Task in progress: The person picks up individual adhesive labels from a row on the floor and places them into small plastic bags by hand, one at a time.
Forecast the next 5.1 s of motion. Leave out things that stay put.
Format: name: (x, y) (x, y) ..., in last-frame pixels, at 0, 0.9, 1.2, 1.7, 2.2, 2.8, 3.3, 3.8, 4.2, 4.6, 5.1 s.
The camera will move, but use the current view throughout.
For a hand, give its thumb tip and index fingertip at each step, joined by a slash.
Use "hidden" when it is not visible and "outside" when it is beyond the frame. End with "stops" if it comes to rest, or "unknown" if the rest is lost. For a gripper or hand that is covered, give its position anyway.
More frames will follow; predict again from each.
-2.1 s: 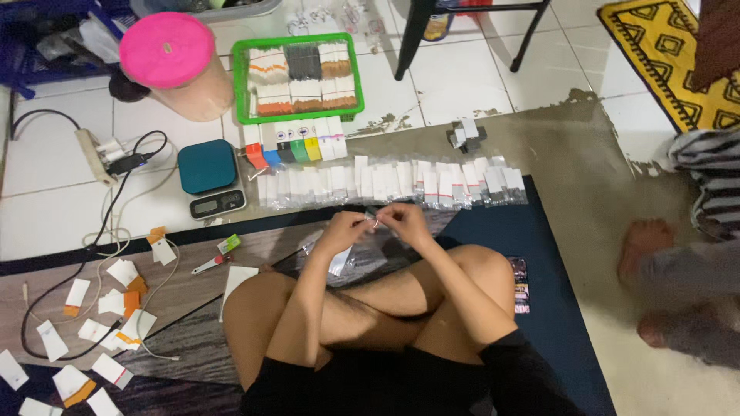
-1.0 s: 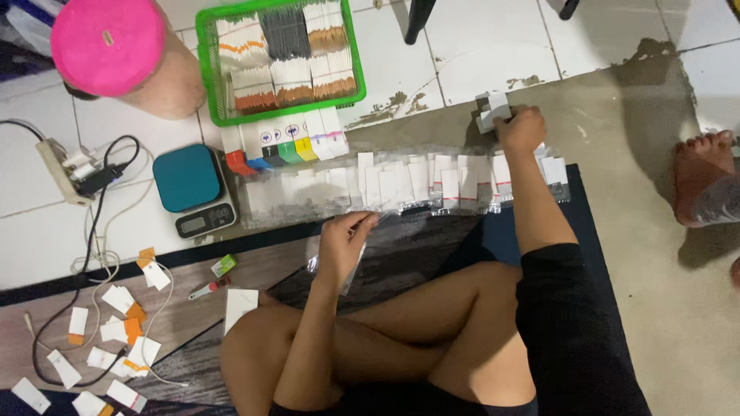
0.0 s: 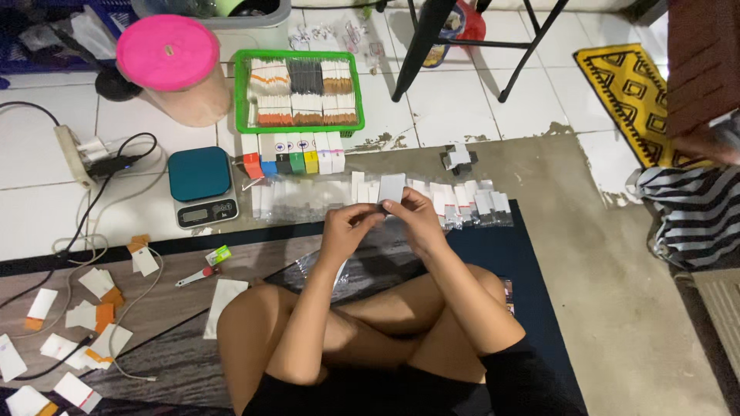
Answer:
small clear plastic bag: (387, 224) (380, 221) (390, 222) (396, 224) (502, 198) (504, 204) stops
white label with dark end: (391, 192) (380, 219) (390, 222) (395, 224) (503, 199) (504, 203) stops
small clear plastic bag: hidden hidden hidden hidden hidden (333, 240) (334, 226) (384, 237) (386, 234) (386, 217) (384, 203)
left hand: (382, 214)/(384, 210) (376, 208)/(377, 206) (382, 217)/(383, 215) (390, 223)/(390, 222) (367, 239)/(355, 238) (331, 252)/(316, 240) (337, 240)/(329, 233) (385, 256)/(383, 230) (385, 225)/(384, 226) (375, 210)/(377, 210) (375, 195)/(374, 195)
right hand: (379, 202)/(390, 203) (388, 215)/(387, 207) (400, 206)/(398, 203) (405, 208)/(405, 205) (497, 207)/(509, 202) (505, 217)/(514, 211) (495, 240)/(498, 232) (389, 234)/(389, 228) (392, 224)/(392, 226) (419, 191)/(417, 186) (467, 159)/(469, 151)

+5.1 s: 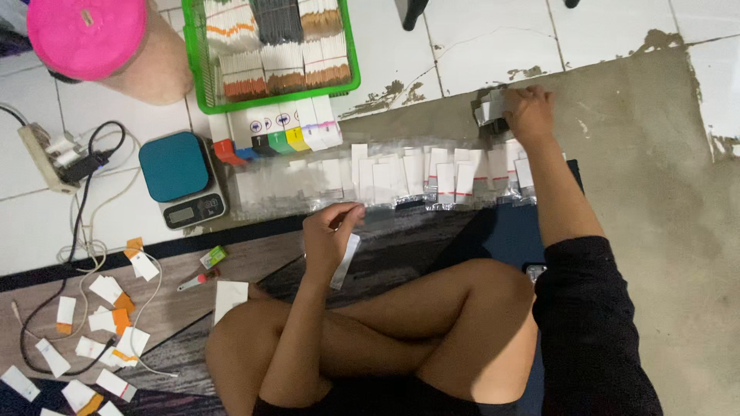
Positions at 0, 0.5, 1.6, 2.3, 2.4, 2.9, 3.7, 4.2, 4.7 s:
small clear plastic bag: (375, 216) (379, 249) (332, 394) outside outside (355, 362) (334, 363) (339, 372) (350, 356)
white label with dark end: (499, 104) (464, 151) (372, 315) (407, 318) (404, 314) (374, 312) (332, 367) (338, 376) (348, 358)
left hand: (361, 208)/(362, 205) (359, 231)/(364, 222) (336, 322)/(337, 317) (335, 375)/(341, 362) (332, 373)/(338, 363) (357, 319)/(358, 302) (352, 311)/(351, 303) (355, 311)/(360, 308) (363, 301)/(366, 294)
right hand: (507, 109)/(510, 96) (457, 154)/(468, 156) (381, 273)/(391, 270) (405, 281)/(423, 269) (404, 282)/(420, 267) (383, 284)/(379, 266) (374, 307)/(373, 292) (396, 292)/(394, 290) (400, 278)/(404, 260)

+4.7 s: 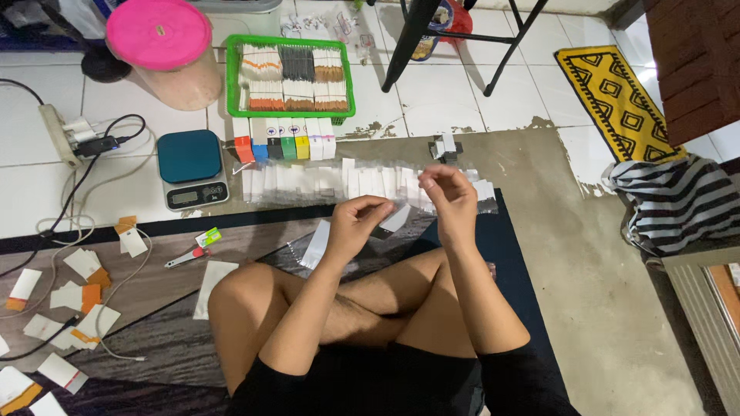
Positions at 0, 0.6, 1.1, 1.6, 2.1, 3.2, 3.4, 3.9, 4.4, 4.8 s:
small clear plastic bag: (394, 220) (404, 213) (411, 223) (478, 190) (487, 195) stops
white label with dark end: (393, 221) (404, 214) (416, 225) (481, 189) (488, 193) stops
small clear plastic bag: hidden hidden hidden hidden hidden (366, 238) (372, 230) (378, 221) (378, 222) (387, 224)
left hand: (393, 205)/(394, 203) (400, 214)/(395, 216) (411, 233)/(410, 232) (332, 227)/(325, 239) (313, 236)/(305, 236) (361, 230)/(366, 232) (367, 226)/(366, 221) (371, 214)/(375, 216) (376, 215)/(374, 218) (385, 218)/(384, 220)
right hand: (423, 179)/(424, 170) (414, 202)/(414, 192) (415, 231)/(420, 223) (491, 189)/(500, 181) (482, 210)/(491, 203) (373, 221)/(374, 223) (378, 214)/(377, 215) (383, 213)/(383, 215) (382, 215)/(380, 211) (396, 213)/(393, 214)

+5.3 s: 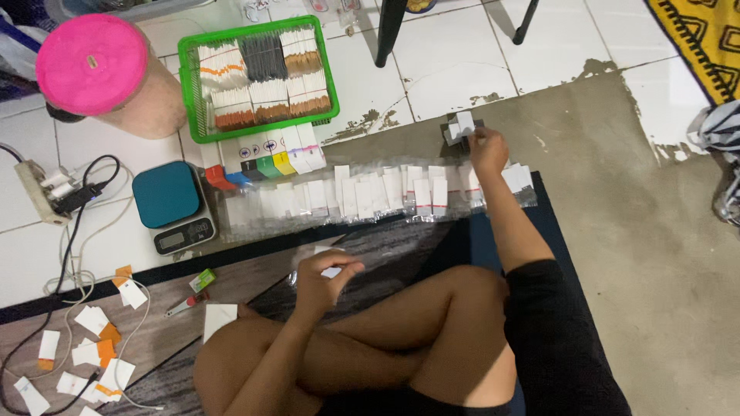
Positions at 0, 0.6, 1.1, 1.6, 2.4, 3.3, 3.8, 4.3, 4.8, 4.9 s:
small clear plastic bag: (372, 266) (367, 257) (369, 277) (371, 282) (358, 271) (375, 252) (479, 189) (509, 178) (515, 186) (517, 187)
white label with dark end: hidden (462, 124) (388, 231) (375, 247) (359, 271) (377, 252) (480, 189) (511, 175) (515, 183) (516, 184)
left hand: (364, 264)/(358, 261) (354, 252)/(356, 249) (350, 281)/(358, 280) (345, 286)/(351, 285) (345, 272)/(347, 267) (359, 271)/(359, 265) (348, 261)/(334, 262) (326, 268)/(303, 265) (301, 259)/(296, 262) (301, 259)/(297, 259)
right hand: (473, 136)/(476, 131) (459, 132)/(467, 129) (377, 250)/(388, 243) (354, 271)/(363, 265) (349, 278)/(347, 273) (374, 259)/(376, 252) (478, 208)/(483, 207) (503, 188)/(517, 179) (496, 206)/(502, 196) (489, 209)/(493, 200)

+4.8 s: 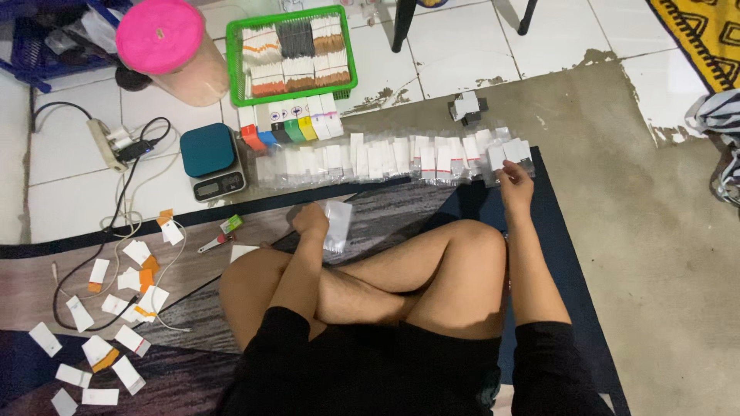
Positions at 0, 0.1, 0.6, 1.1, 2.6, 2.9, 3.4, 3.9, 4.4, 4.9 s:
small clear plastic bag: hidden hidden (364, 203) (374, 201) (376, 176) (377, 181) (374, 206) (369, 208) stops
white label with dark end: hidden hidden hidden hidden (469, 101) (420, 142) (379, 172) (379, 170) (373, 179) (366, 183)
left hand: (321, 216)/(316, 218) (321, 213)/(318, 215) (362, 208)/(359, 205) (368, 195)/(373, 197) (367, 169)/(369, 172) (369, 177)/(372, 174) (362, 196)/(367, 192) (356, 196)/(362, 193) (358, 196)/(361, 192) (357, 192)/(357, 187)
right hand: (498, 170)/(504, 162) (490, 170)/(494, 162) (369, 203)/(371, 191) (377, 192)/(379, 198) (472, 109)/(473, 106) (418, 144)/(425, 144) (378, 168)/(381, 163) (379, 164)/(383, 162) (371, 175)/(374, 171) (364, 177)/(366, 178)

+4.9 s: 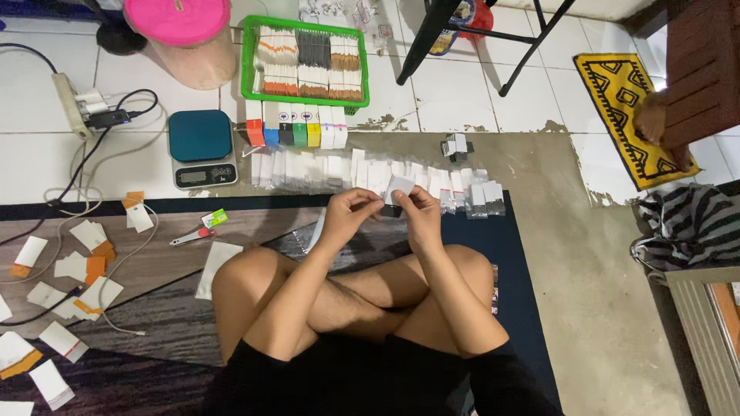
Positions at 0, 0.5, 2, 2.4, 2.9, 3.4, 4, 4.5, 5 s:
small clear plastic bag: (391, 217) (388, 212) (380, 217) (394, 222) (540, 184) (496, 197) stops
white label with dark end: (398, 195) (391, 199) (380, 217) (393, 222) (542, 188) (495, 195) stops
small clear plastic bag: hidden hidden hidden hidden hidden (321, 218) (383, 221) (390, 209) (394, 190)
left hand: (383, 203)/(382, 198) (383, 203)/(380, 198) (379, 206)/(378, 202) (394, 224)/(394, 223) (326, 233)/(310, 227) (318, 221)/(311, 226) (383, 224)/(383, 223) (385, 205)/(384, 203) (384, 186)/(388, 190)
right hand: (394, 190)/(396, 191) (385, 198)/(387, 198) (383, 223)/(383, 219) (400, 228)/(402, 223) (553, 191)/(557, 189) (497, 236)/(505, 232) (392, 208)/(391, 204) (396, 201)/(395, 197) (468, 150)/(470, 147)

